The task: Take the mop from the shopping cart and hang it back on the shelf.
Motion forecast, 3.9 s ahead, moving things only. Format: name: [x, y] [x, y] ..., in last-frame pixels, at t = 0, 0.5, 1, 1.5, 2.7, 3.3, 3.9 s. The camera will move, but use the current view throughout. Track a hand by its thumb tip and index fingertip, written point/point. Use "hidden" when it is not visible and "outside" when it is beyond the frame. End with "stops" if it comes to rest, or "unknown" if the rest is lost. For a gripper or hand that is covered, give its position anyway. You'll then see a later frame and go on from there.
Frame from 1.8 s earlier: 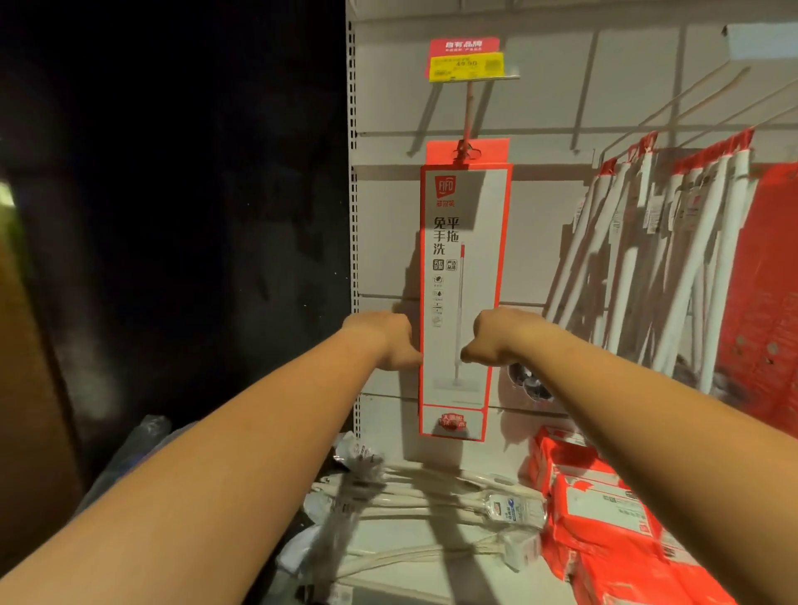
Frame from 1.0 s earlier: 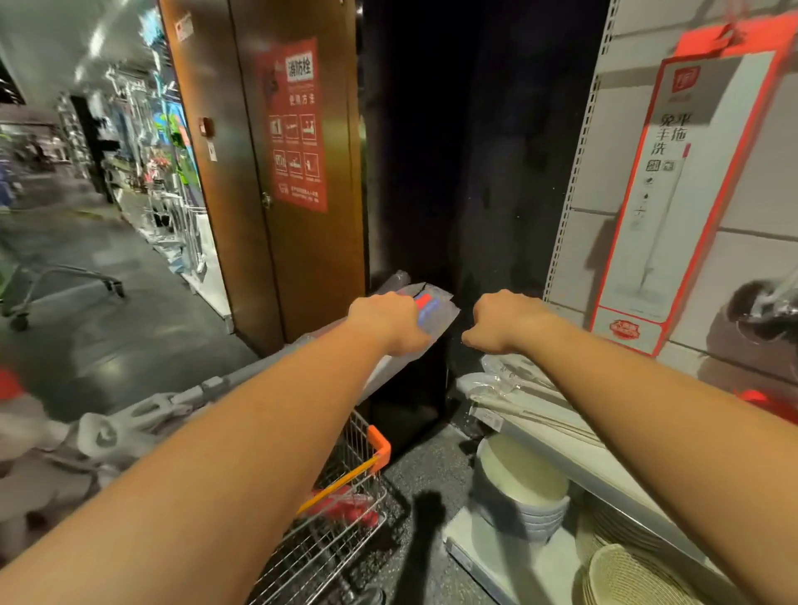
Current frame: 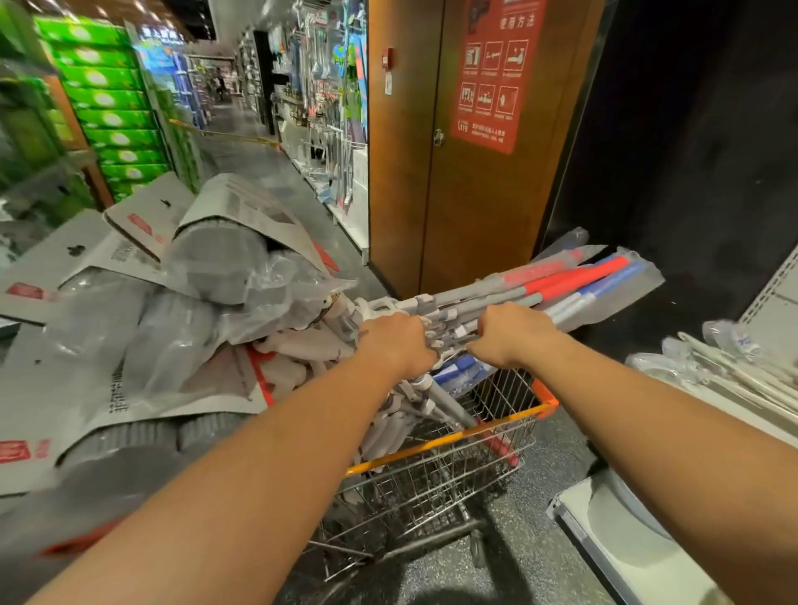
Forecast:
sponge mop with rounded white neck and red grip: [368, 327] [368, 327] [368, 327] [386, 341] [394, 334] [399, 283] [413, 165]
left hand: [431, 346]/[412, 348] [394, 329]/[377, 327] [382, 346]/[345, 354] [367, 321]/[334, 328] [367, 324]/[355, 315] [362, 265]/[364, 252] [361, 133]/[377, 129]
right hand: [475, 340]/[489, 345] [432, 321]/[431, 314] [407, 325]/[402, 321] [369, 316]/[361, 302] [370, 308]/[355, 315] [374, 250]/[371, 266] [408, 115]/[397, 134]

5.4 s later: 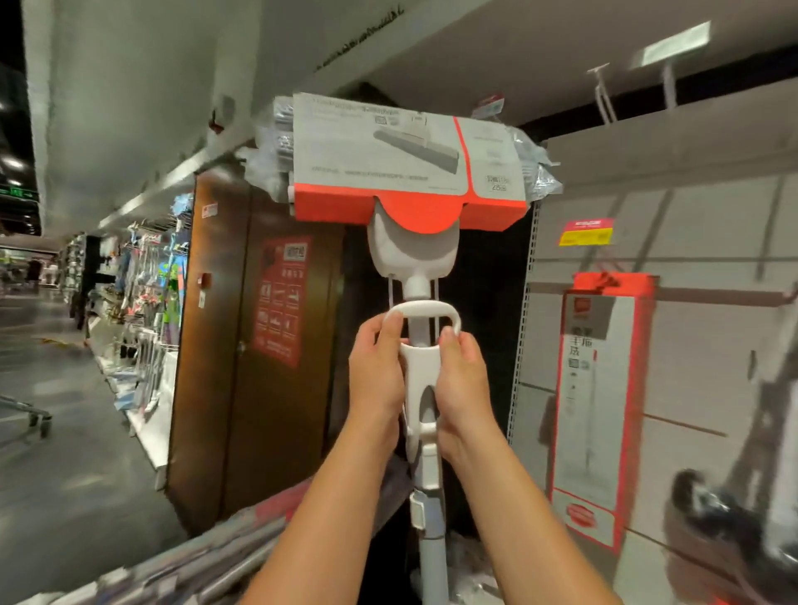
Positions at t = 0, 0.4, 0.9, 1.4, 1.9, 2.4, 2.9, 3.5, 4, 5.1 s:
sponge mop with rounded white neck and red grip: [420, 374] [493, 385] [408, 331] [418, 304] [460, 237] [466, 198] [497, 178] [510, 166] [527, 162] [540, 185]
left hand: [393, 312]/[407, 310] [468, 346]/[494, 355] [406, 302]/[428, 312] [416, 275]/[432, 280] [449, 208]/[462, 213] [454, 173]/[464, 175] [485, 154]/[492, 160] [492, 146]/[496, 149] [511, 142]/[513, 147] [527, 169]/[530, 173]
right hand: [442, 327]/[425, 340] [518, 339]/[502, 351] [448, 296]/[434, 310] [448, 276]/[438, 281] [476, 212]/[468, 214] [476, 174]/[468, 177] [506, 157]/[499, 161] [516, 144]/[506, 150] [530, 145]/[521, 150] [542, 171]/[540, 175]

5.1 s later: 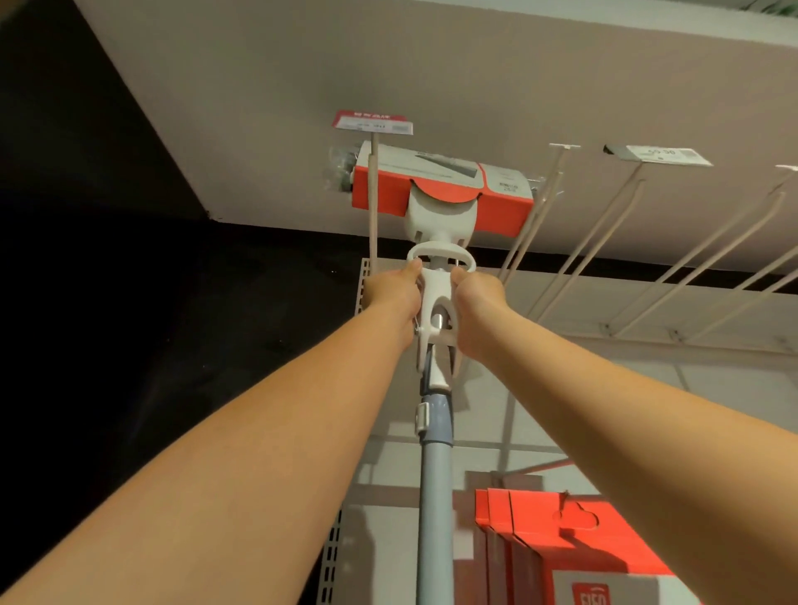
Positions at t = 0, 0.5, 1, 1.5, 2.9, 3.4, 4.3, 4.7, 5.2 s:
sponge mop with rounded white neck and red grip: [436, 299] [412, 333] [414, 356] [424, 369] [454, 408] [454, 408] [454, 408] hidden hidden
left hand: [420, 263]/[417, 274] [397, 300]/[401, 308] [401, 329]/[404, 330] [413, 346]/[418, 351] outside/[376, 591] outside unknown
right hand: [450, 272]/[439, 280] [429, 310]/[416, 313] [429, 338]/[418, 338] [437, 351]/[428, 358] [462, 592]/[457, 577] outside unknown

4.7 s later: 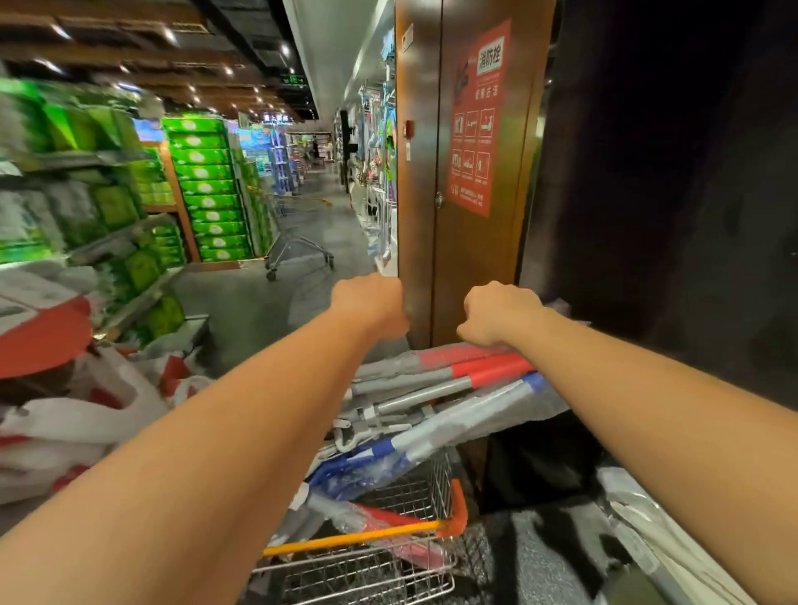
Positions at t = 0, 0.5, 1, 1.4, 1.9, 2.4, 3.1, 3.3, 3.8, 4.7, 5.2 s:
folding sponge mop with Y-shaped white neck: [131, 418] [131, 418] [131, 418] [131, 418] [131, 418] [158, 428] [215, 417] [220, 401] [214, 356] [327, 144] outside
left hand: [396, 313]/[388, 313] [316, 371]/[305, 370] [216, 409]/[207, 409] [189, 418]/[170, 418] [143, 423]/[100, 444] [106, 424]/[97, 437] [121, 399]/[109, 393] [130, 371]/[114, 366] [196, 355]/[209, 347] [305, 136]/[330, 114] outside
right hand: [464, 324]/[468, 320] [390, 368]/[397, 363] [274, 376]/[284, 371] [226, 383]/[237, 378] [156, 404]/[156, 390] [130, 394]/[138, 402] [176, 387]/[164, 378] [189, 402]/[195, 388] [184, 336]/[206, 321] [305, 54]/[344, 73] outside

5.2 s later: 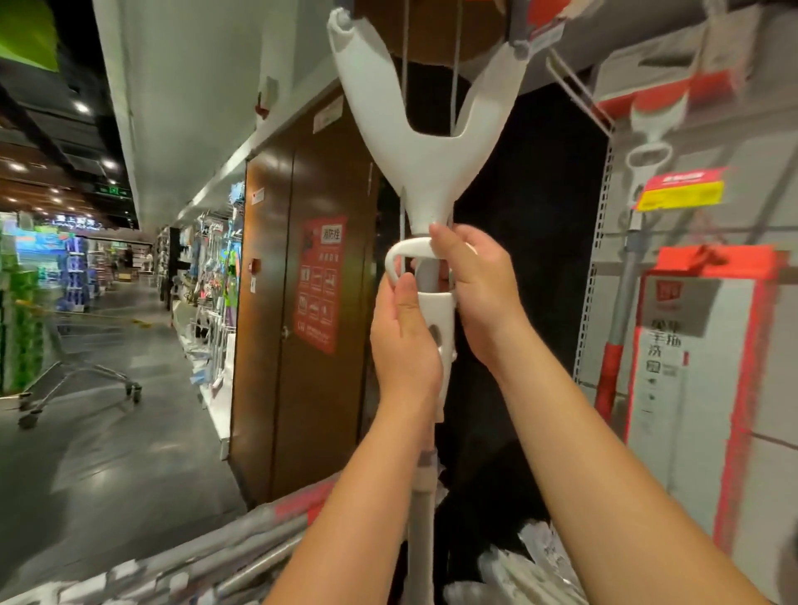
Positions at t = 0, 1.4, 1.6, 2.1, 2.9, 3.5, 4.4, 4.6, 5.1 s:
folding sponge mop with Y-shaped white neck: [430, 281] [464, 229] [441, 212] [499, 165] [570, 128] [597, 126] [611, 186] [622, 204] [637, 219]
left hand: [407, 269]/[424, 252] [462, 256]/[469, 242] [446, 237]/[455, 230] [499, 183]/[506, 177] [560, 138]/[564, 132] [578, 139]/[586, 129] [604, 192]/[613, 186] [614, 210]/[622, 204] [630, 241]/[633, 229]
right hand: [428, 221]/[421, 228] [489, 238]/[457, 259] [469, 221]/[440, 238] [518, 167]/[493, 186] [583, 128]/[561, 144] [603, 127]/[585, 142] [621, 184]/[605, 201] [632, 205]/[614, 216] [648, 231]/[635, 233]

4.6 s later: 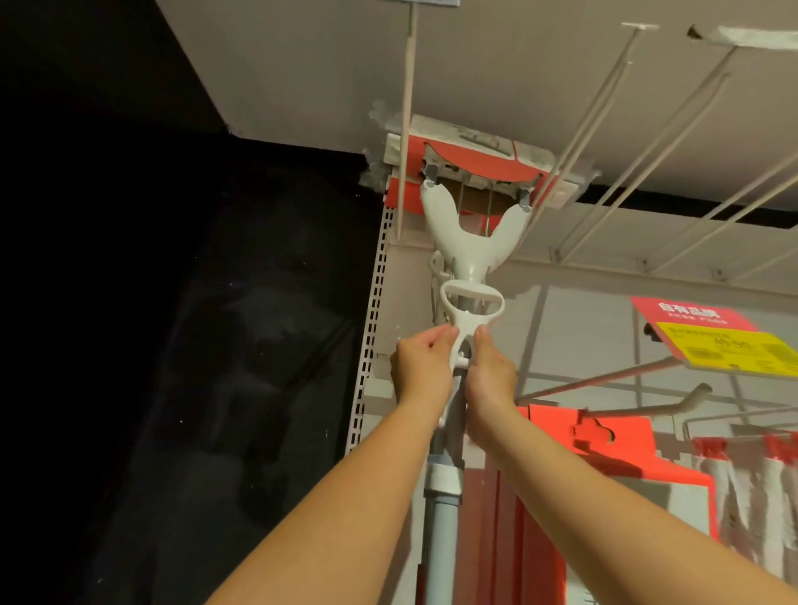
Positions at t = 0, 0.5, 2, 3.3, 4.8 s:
folding sponge mop with Y-shaped white neck: [468, 324] [469, 350] [779, 472] hidden hidden
left hand: [452, 331]/[455, 324] [457, 382]/[454, 362] unknown
right hand: [480, 329]/[455, 341] [476, 370]/[459, 370] unknown

